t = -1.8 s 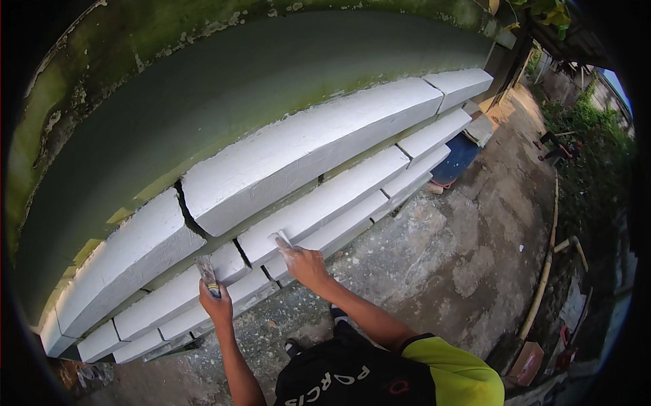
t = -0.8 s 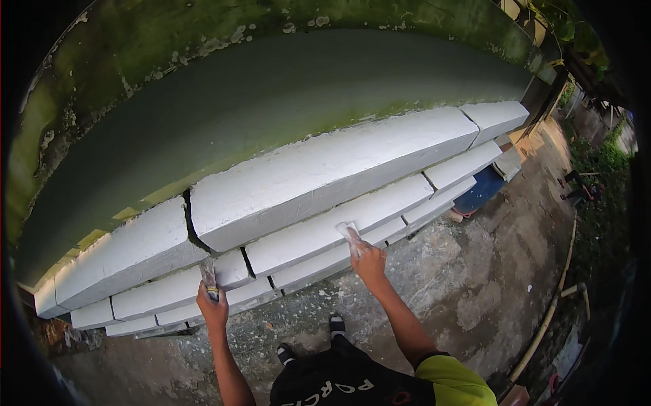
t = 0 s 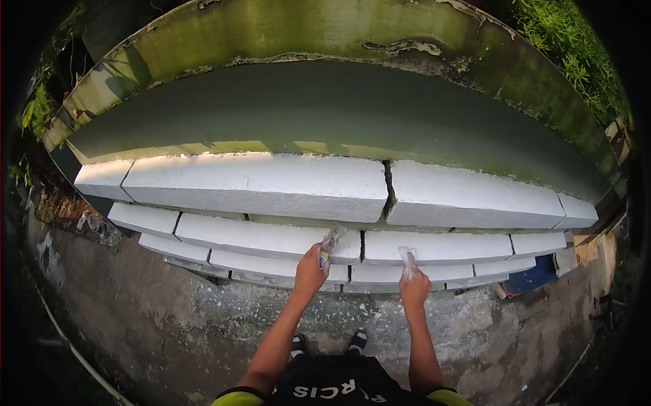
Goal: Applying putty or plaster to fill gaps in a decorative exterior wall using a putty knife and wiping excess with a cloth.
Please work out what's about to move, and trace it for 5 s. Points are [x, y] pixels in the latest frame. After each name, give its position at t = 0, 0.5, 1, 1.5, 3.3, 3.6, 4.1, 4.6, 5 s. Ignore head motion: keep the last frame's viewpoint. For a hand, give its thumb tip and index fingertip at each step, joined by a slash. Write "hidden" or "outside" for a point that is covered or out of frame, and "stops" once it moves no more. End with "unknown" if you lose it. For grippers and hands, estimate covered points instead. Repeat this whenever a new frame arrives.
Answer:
white plastering trowel: [408, 261] [372, 260] [473, 243] [469, 225] [383, 258] [409, 250] [369, 262] [394, 252] [439, 245]
right hand: [410, 268]/[414, 257] [377, 266]/[381, 252] [471, 243]/[480, 233] [453, 241]/[468, 221] [381, 264]/[384, 253] [403, 261]/[406, 241] [365, 275]/[364, 260] [391, 258]/[398, 245] [435, 249]/[439, 241]

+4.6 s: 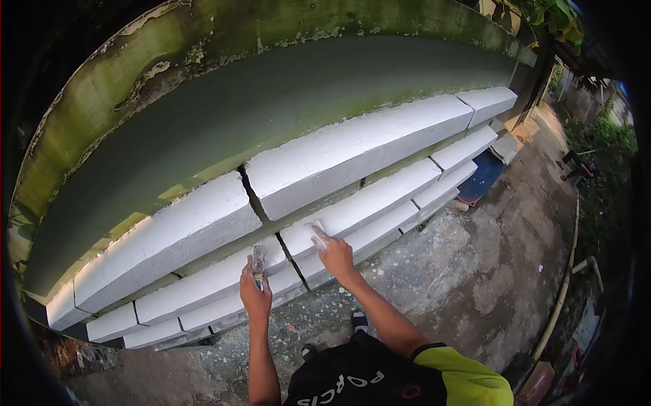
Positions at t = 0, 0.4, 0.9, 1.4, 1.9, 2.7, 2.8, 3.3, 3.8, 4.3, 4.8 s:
metal putty knife: [258, 267] [258, 268] [253, 271] [249, 276] stops
white plastering trowel: [317, 234] [359, 204] [404, 187] [391, 206] [408, 194] [369, 217] [402, 190] [441, 167] [464, 161] [431, 183] [405, 197]
left hand: [263, 278]/[249, 259] [261, 279]/[248, 258] [259, 279]/[246, 268] [255, 283]/[242, 273] [258, 280]/[243, 274] [256, 283]/[239, 273] [256, 284]/[239, 273] [261, 281]/[244, 270] [259, 282]/[244, 271] unknown
right hand: [318, 242]/[318, 226] [356, 209]/[357, 200] [404, 193]/[404, 184] [394, 209]/[394, 200] [406, 199]/[407, 192] [379, 219]/[377, 207] [403, 198]/[403, 189] [440, 170]/[441, 167] [460, 165]/[462, 161] [438, 187]/[437, 180] [407, 204]/[406, 195]

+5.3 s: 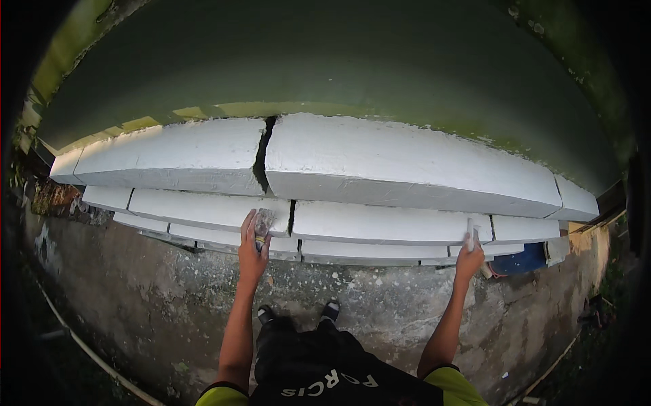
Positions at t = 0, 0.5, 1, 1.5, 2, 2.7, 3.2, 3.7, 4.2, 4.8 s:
metal putty knife: [261, 228] [240, 238] [205, 227] [207, 226] [176, 215] [167, 223] [162, 228] [162, 226] [163, 222] [158, 216]
white plastering trowel: [472, 232] [298, 223] [288, 218] [250, 225] [230, 217] [198, 235] [193, 238] [203, 236] [421, 232] [478, 237]
left hand: [268, 237]/[257, 215] [238, 251]/[233, 224] [203, 243]/[198, 214] [204, 240]/[198, 212] [170, 229]/[166, 206] [163, 238]/[158, 214] [163, 241]/[154, 215] [160, 241]/[155, 216] [163, 237]/[156, 214] [157, 236]/[150, 214]
right hand: [464, 237]/[470, 233] [298, 232]/[305, 221] [292, 226]/[300, 213] [252, 233]/[260, 218] [228, 225]/[239, 214] [206, 237]/[213, 225] [198, 244]/[204, 229] [206, 251]/[207, 236] [411, 240]/[420, 232] [470, 242]/[474, 232]

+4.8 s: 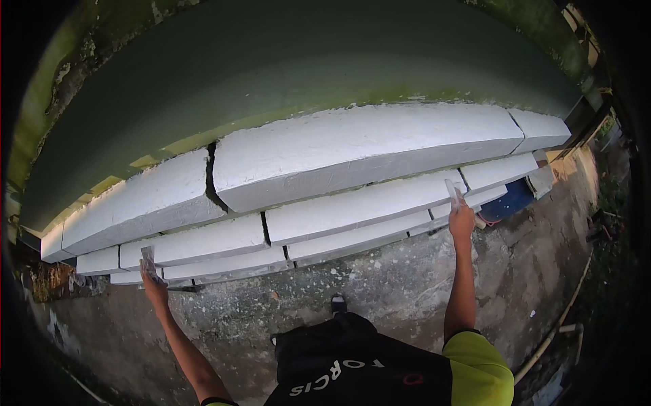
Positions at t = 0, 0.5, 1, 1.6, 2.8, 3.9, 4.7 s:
metal putty knife: [150, 263] [140, 265] [224, 266] [260, 253] [254, 252] [411, 219] [404, 221]
white plastering trowel: [454, 193] [399, 206] [487, 181] [369, 210] [481, 182] [502, 169] [526, 166]
left hand: [155, 282]/[142, 263] [149, 279]/[137, 261] [225, 275]/[216, 259] [254, 265]/[258, 237] [255, 262]/[248, 240] [401, 232]/[407, 202] [399, 225]/[402, 203]
right hand: [447, 200]/[449, 189] [410, 217]/[412, 201] [484, 188]/[487, 181] [378, 226]/[377, 206] [481, 188]/[482, 179] [506, 179]/[505, 173] [524, 171]/[525, 168]

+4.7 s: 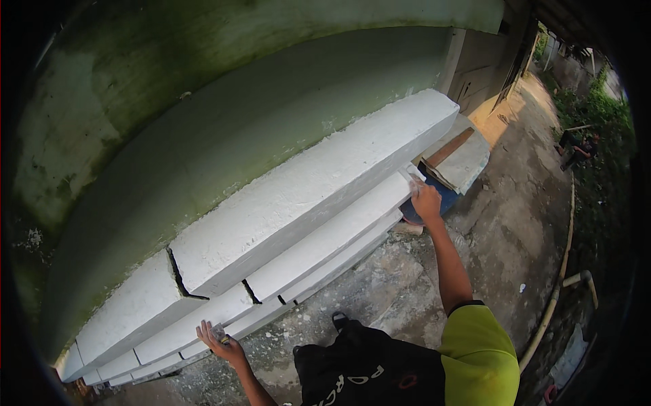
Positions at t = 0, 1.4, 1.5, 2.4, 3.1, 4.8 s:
metal putty knife: [221, 336] [232, 336] stops
white plastering trowel: [412, 178] [407, 194] [376, 211] [442, 124] [466, 118] [206, 272]
left hand: [220, 338]/[207, 324] [230, 336]/[218, 322] stops
right hand: [409, 189]/[411, 181] [402, 205]/[409, 199] [373, 223]/[378, 212] [438, 132]/[444, 127] [455, 124]/[461, 117] [215, 287]/[209, 267]

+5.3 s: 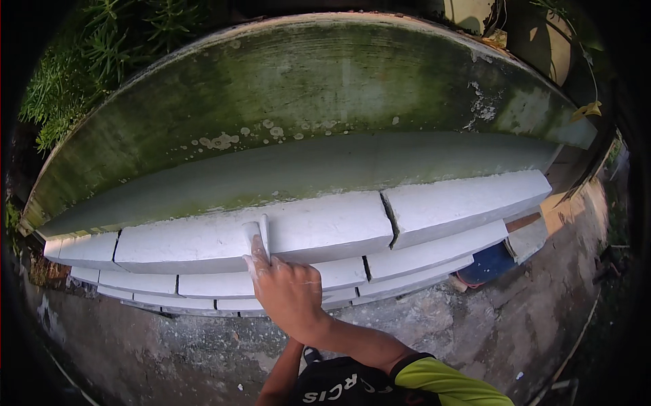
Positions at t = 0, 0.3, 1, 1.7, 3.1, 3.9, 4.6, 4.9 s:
white plastering trowel: [257, 240] [360, 217] [412, 209] [512, 198] [495, 209] [462, 248] [395, 268] [497, 232]
left hand: [311, 312]/[305, 289] [305, 306]/[306, 289] [299, 303]/[302, 287] [297, 304]/[297, 289] [299, 302]/[297, 290] [298, 305]/[299, 289] stops
right hand: [258, 265]/[260, 237] [353, 233]/[361, 216] [417, 223]/[420, 207] [512, 207]/[514, 200] [501, 213]/[503, 203] [460, 257]/[464, 247] [396, 276]/[398, 263] [492, 237]/[497, 241]

